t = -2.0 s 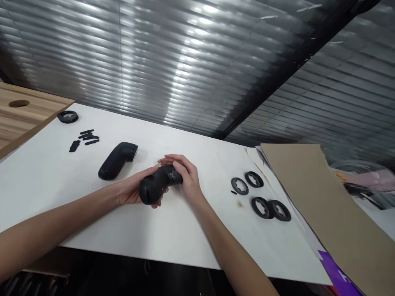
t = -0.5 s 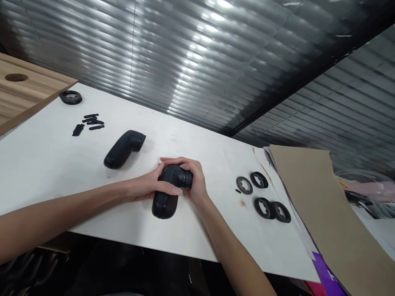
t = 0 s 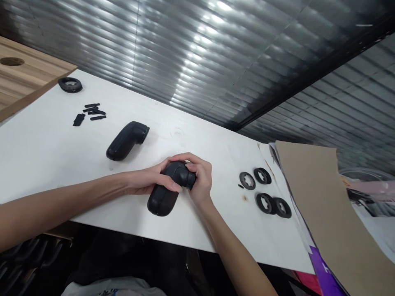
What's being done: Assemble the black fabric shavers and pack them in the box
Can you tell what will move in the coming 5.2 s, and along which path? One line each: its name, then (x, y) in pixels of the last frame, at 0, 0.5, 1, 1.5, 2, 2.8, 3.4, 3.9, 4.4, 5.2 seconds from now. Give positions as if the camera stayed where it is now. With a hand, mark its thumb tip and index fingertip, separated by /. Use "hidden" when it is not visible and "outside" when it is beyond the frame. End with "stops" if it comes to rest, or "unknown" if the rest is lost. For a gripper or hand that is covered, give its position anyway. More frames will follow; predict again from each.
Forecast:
black fabric shaver: (169, 185) (173, 182) (172, 181) (171, 181) (169, 181) (174, 174) (174, 175) (173, 175) (169, 176) (168, 174)
left hand: (184, 189)/(185, 164) (187, 185)/(188, 160) (187, 185)/(188, 161) (186, 186)/(186, 159) (182, 183)/(182, 163) (185, 168)/(184, 163) (185, 173)/(188, 158) (185, 174)/(187, 157) (182, 159)/(183, 165) (181, 157)/(186, 161)
right hand: (187, 164)/(171, 164) (191, 165)/(179, 159) (193, 159)/(176, 151) (189, 157)/(171, 160) (189, 161)/(171, 162) (185, 155)/(169, 156) (187, 151)/(169, 152) (186, 145)/(169, 148) (182, 150)/(167, 156) (183, 154)/(174, 150)

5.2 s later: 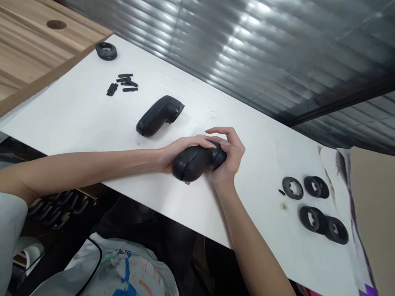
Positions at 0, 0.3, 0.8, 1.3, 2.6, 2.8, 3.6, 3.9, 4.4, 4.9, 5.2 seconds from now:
black fabric shaver: (197, 160) (194, 150) (194, 135) (193, 139) (185, 137) (185, 136) (185, 137) stops
left hand: (218, 143)/(220, 150) (216, 142)/(214, 123) (212, 135)/(205, 126) (205, 139)/(198, 146) (184, 123)/(194, 141) (185, 123)/(195, 141) (185, 124)/(194, 141) (184, 124)/(194, 141) (183, 125)/(194, 141) (191, 123)/(197, 148) (196, 125)/(199, 150)
right hand: (220, 140)/(209, 135) (224, 130)/(214, 132) (215, 135)/(213, 123) (208, 144)/(219, 118) (200, 146)/(212, 117) (200, 145)/(211, 118) (199, 146)/(212, 120) (198, 146)/(211, 121) (198, 144)/(209, 123) stops

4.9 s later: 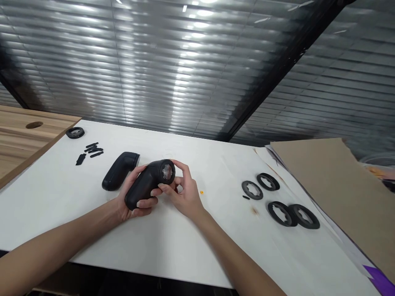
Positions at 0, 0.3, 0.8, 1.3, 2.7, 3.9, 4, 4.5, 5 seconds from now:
left hand: (150, 166)/(156, 187) (150, 168)/(157, 188) (149, 166)/(157, 188) (145, 167)/(154, 184) (148, 165)/(153, 181) (153, 172)/(160, 194) (153, 172)/(160, 194) (152, 172)/(158, 196) (153, 172)/(156, 194)
right hand: (157, 183)/(165, 162) (157, 183)/(165, 163) (157, 182)/(165, 163) (156, 180)/(164, 160) (159, 181)/(164, 159) (170, 180)/(156, 166) stops

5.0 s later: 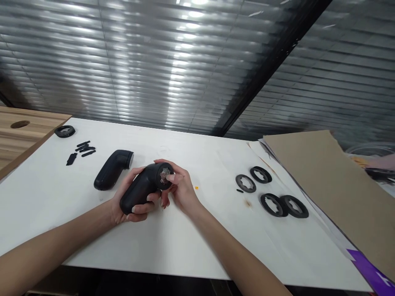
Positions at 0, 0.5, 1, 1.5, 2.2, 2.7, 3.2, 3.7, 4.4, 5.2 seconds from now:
black fabric shaver: (144, 184) (145, 185) (146, 182) (148, 176) (164, 167) (157, 159) (156, 162) (149, 166) (157, 168) (159, 168)
left hand: (147, 169)/(151, 192) (147, 170)/(152, 191) (148, 167)/(153, 188) (144, 161)/(159, 175) (136, 162)/(156, 149) (142, 178)/(143, 144) (152, 183)/(140, 144) (150, 166)/(134, 142) (166, 187)/(141, 142) (165, 187)/(145, 144)
right hand: (165, 176)/(151, 163) (164, 177)/(150, 163) (166, 174)/(152, 161) (171, 158)/(161, 157) (169, 156)/(166, 152) (164, 159)/(159, 165) (159, 161)/(157, 184) (146, 173)/(148, 183) (158, 162)/(157, 186) (160, 164)/(159, 184)

